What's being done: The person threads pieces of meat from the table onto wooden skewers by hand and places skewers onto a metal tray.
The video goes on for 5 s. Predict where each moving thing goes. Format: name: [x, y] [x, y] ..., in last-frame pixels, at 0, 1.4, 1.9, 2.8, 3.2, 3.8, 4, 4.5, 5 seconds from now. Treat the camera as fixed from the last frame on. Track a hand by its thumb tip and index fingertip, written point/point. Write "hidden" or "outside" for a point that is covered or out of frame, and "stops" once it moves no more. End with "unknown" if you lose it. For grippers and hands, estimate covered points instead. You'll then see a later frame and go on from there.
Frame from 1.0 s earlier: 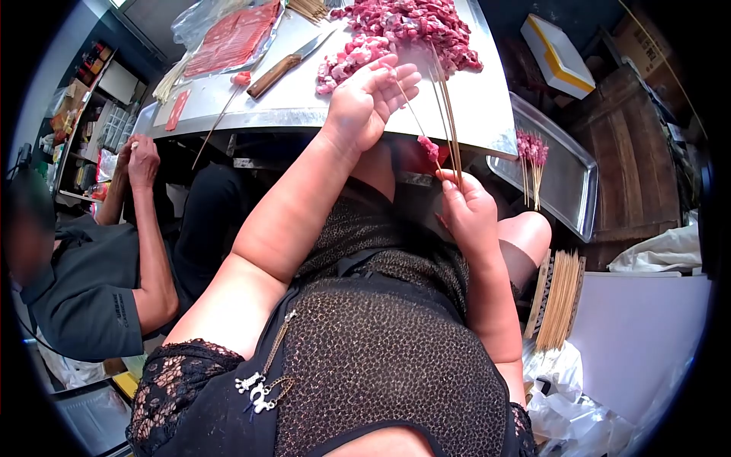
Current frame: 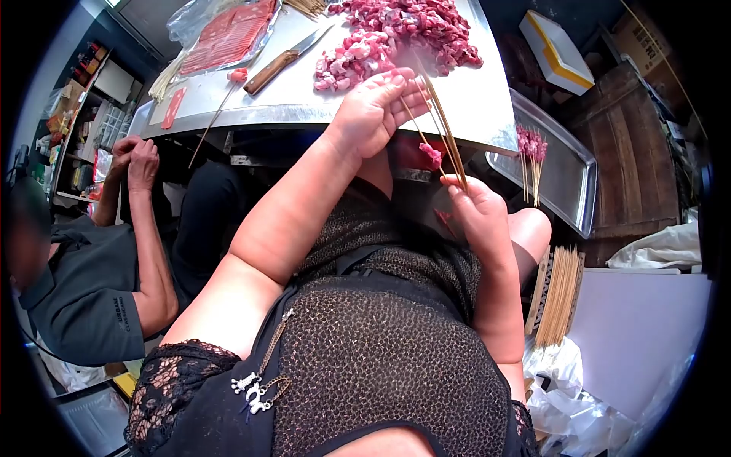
wooden skewer with red meat: [425, 142] hidden hidden [434, 151] stops
bunch of bare wooden skewers: [449, 137] hidden hidden [474, 148] [472, 148] [469, 148] [467, 148] [468, 149] [469, 142]
small piece of white fatty meat: hidden [404, 77] [400, 77] [403, 91] [406, 87] [404, 88] [404, 88] [410, 98] [413, 104]

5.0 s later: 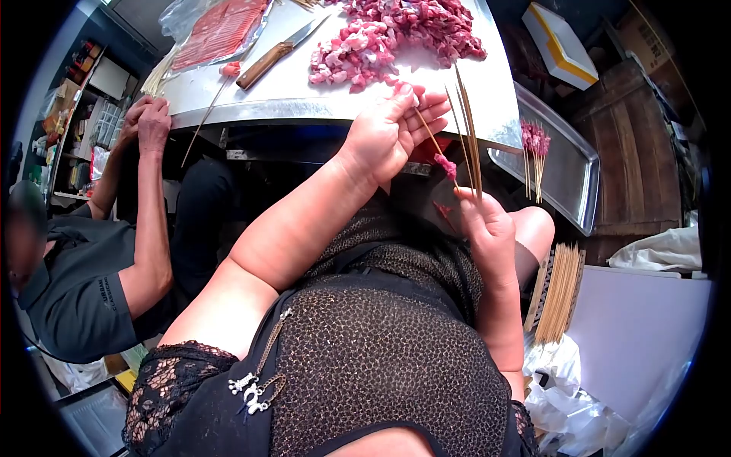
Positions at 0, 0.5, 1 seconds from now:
right hand: [465, 202]/[457, 190] [449, 200]/[437, 189] [439, 190]/[436, 174]

